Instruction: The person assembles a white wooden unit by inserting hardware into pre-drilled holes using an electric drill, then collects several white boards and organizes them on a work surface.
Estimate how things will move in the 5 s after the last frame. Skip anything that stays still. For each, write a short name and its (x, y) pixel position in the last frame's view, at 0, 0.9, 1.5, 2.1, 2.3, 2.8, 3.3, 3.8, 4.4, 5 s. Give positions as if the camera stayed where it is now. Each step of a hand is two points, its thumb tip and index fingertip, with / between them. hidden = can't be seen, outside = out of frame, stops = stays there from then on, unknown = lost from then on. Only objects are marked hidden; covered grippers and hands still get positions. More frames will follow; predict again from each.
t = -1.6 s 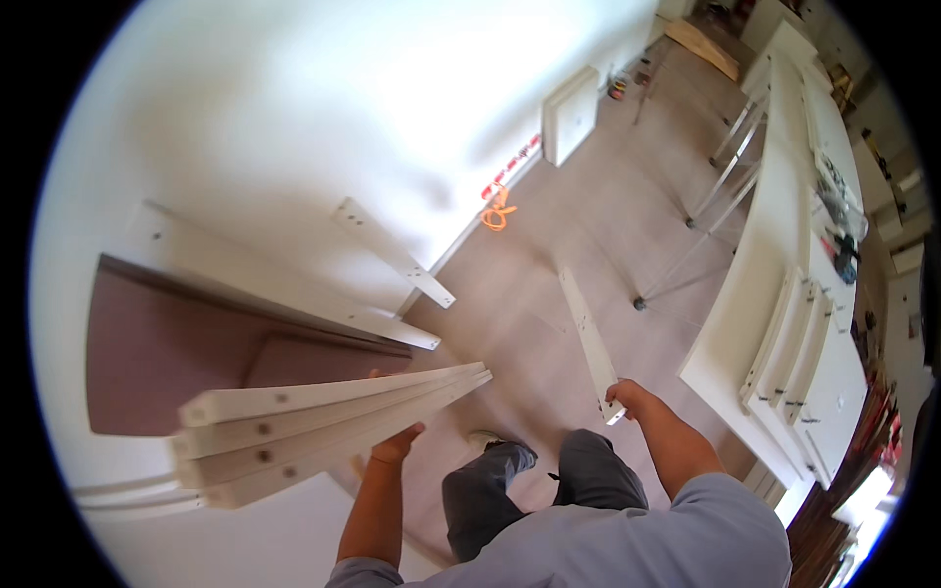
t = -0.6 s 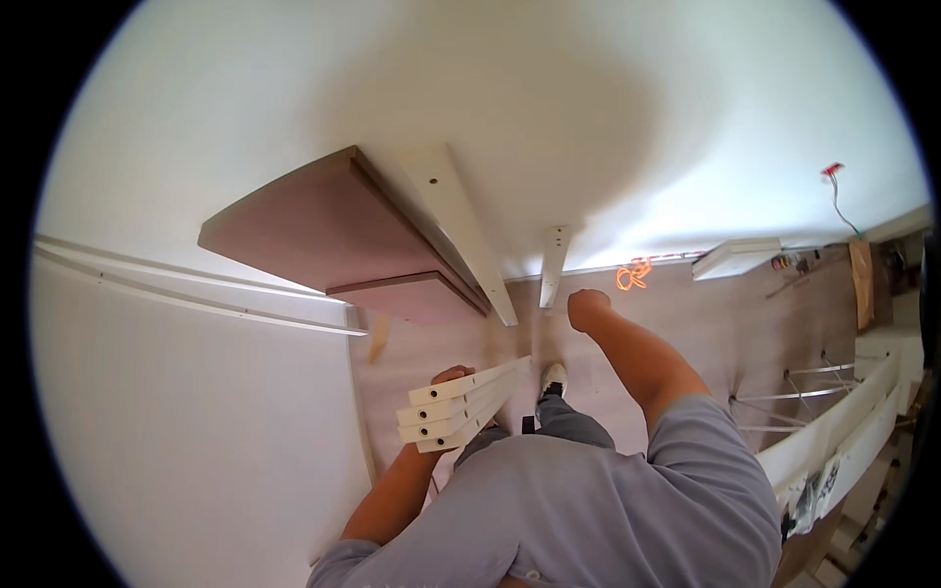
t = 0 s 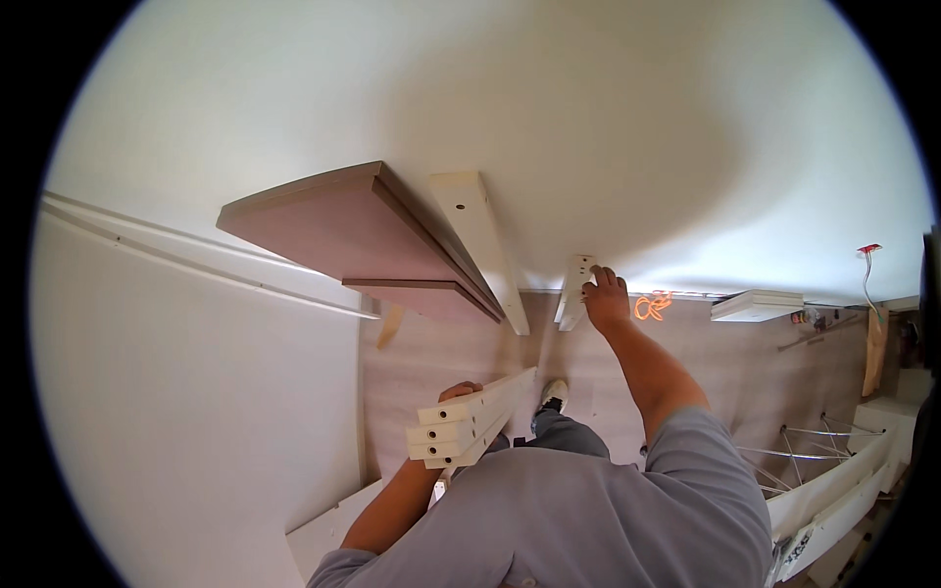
bundle of long white boards: (473, 417) (467, 403) (508, 396) (539, 559) outside outside outside outside hidden hidden
short white drilled board: (579, 300) (581, 349) outside outside outside outside outside outside outside outside
short white drilled board: (570, 288) (581, 343) (678, 575) outside outside outside outside outside outside outside
left hand: (498, 443)/(472, 392) (467, 433)/(467, 403) (509, 412)/(516, 376) outside/(522, 530) outside/(559, 580) outside outside outside unknown
right hand: (588, 296)/(589, 292) (596, 366)/(606, 360) outside outside outside outside outside outside outside outside

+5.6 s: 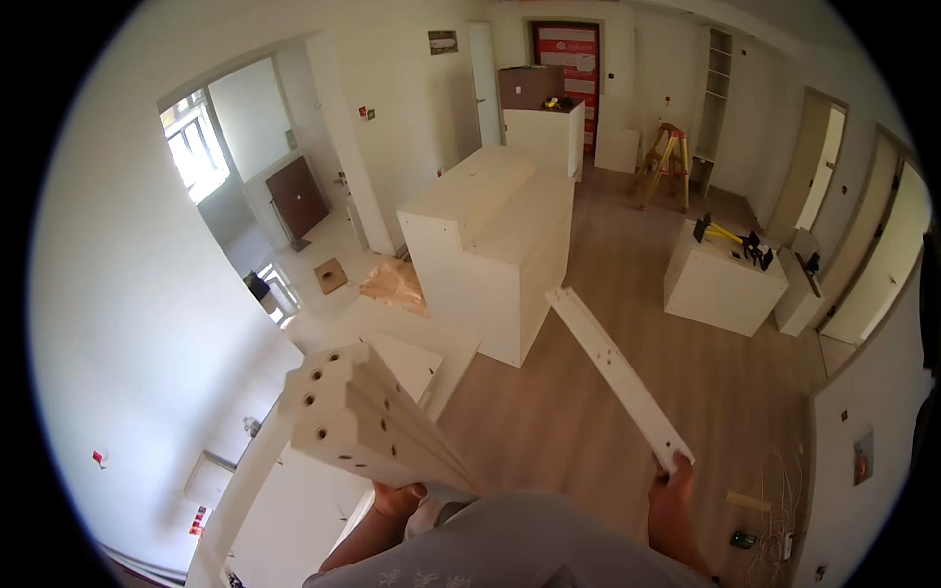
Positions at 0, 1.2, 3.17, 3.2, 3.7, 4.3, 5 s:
bundle of long white boards: (385, 426) (454, 345) (559, 228) (558, 229) (550, 234) (535, 230) (519, 232)
short white drilled board: (620, 373) (526, 228) (517, 222) stops
short white drilled board: (625, 367) (516, 228) (500, 226) stops
left hand: (424, 490)/(396, 435) (477, 353)/(475, 339) (521, 262)/(508, 264) (526, 261)/(516, 262) (523, 284)/(523, 286) (504, 278)/(524, 294) (486, 274)/(497, 292)
right hand: (679, 454)/(678, 448) (515, 272)/(514, 281) (589, 203)/(580, 209) (587, 200)/(579, 206) (563, 196)/(564, 203) (547, 196)/(548, 201) (543, 199)/(548, 208)

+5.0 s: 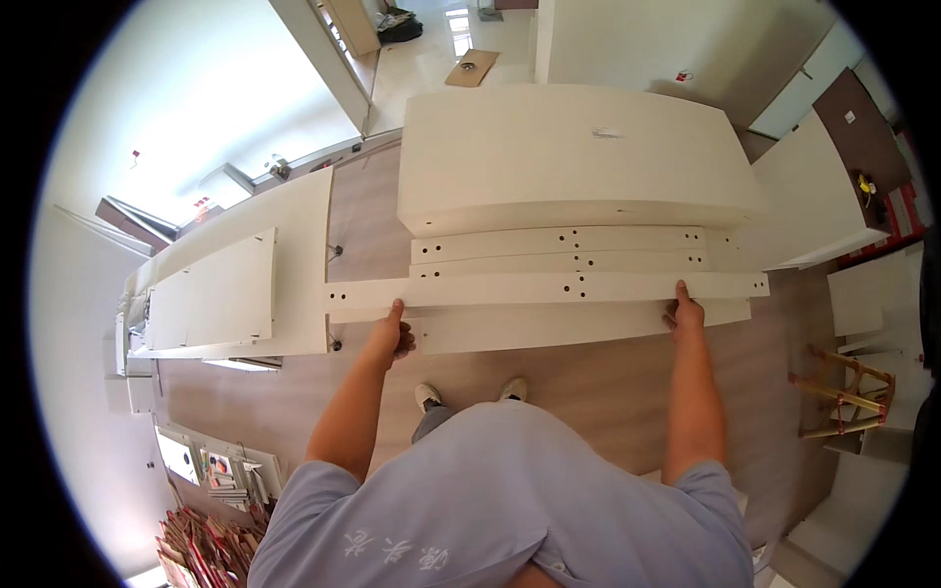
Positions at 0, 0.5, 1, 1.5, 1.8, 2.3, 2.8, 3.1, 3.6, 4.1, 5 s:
bundle of long white boards: (559, 290) (568, 293) (567, 307) (579, 300) (577, 286) (581, 287) (587, 294) (573, 292) (513, 317) (432, 319) hidden
left hand: (405, 303)/(408, 327) (439, 319)/(440, 279) (446, 358)/(445, 326) (452, 313)/(453, 272) (454, 285)/(451, 247) (475, 320)/(477, 283) (483, 336)/(484, 299) (482, 324)/(476, 290) (435, 444)/(425, 432) (366, 506)/(365, 506) (263, 480)/(271, 484)
right hand: (678, 282)/(672, 296) (658, 307)/(657, 273) (655, 339)/(662, 309) (663, 303)/(659, 270) (660, 270)/(658, 241) (653, 309)/(651, 278) (663, 320)/(661, 293) (658, 303)/(654, 279) (550, 340)/(542, 322) (371, 395)/(362, 384) (189, 389)/(189, 387)

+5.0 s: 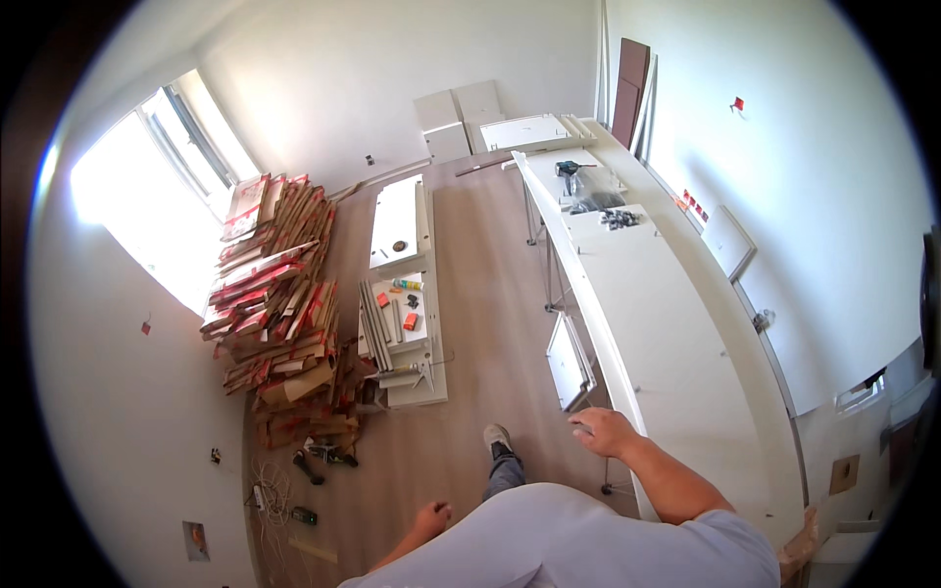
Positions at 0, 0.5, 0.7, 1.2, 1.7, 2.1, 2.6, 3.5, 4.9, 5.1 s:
blue cordless drill: (566, 171) (566, 171) (566, 171) (566, 171) (572, 180) (554, 148) (540, 250) (542, 308) (536, 276) (535, 280)
handful of connector bolts: hidden hidden hidden hidden hidden hidden (611, 221) (611, 230) (593, 213) (596, 210)
left hand: (451, 507)/(445, 505) (398, 392)/(396, 396) (414, 324)/(414, 326) (435, 279)/(434, 283) (454, 217)/(453, 220) (503, 204)/(506, 209) (597, 221)/(603, 218) (608, 230)/(611, 228) (606, 206)/(604, 215) (610, 200)/(610, 215)
right hand: (577, 433)/(574, 420) (541, 336)/(542, 328) (547, 283)/(550, 276) (542, 188)/(547, 181) (566, 202)/(585, 198) (544, 167)/(561, 165) (527, 280)/(541, 270) (525, 330)/(530, 333) (516, 298)/(529, 304) (515, 301)/(528, 306)

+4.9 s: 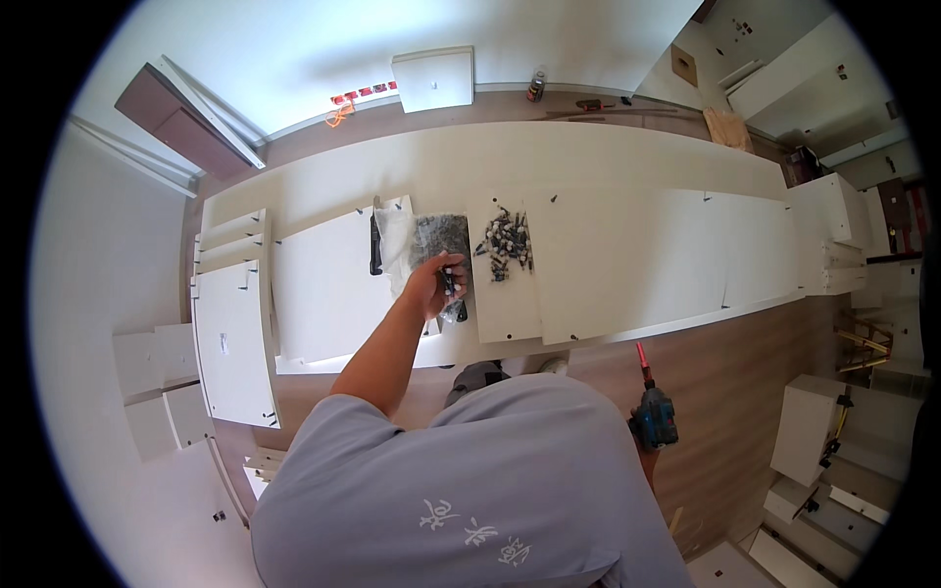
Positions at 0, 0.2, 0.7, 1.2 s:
left hand: (440, 250)/(458, 260) (443, 243)/(473, 253) (449, 259)/(459, 247) (465, 248)/(468, 243)

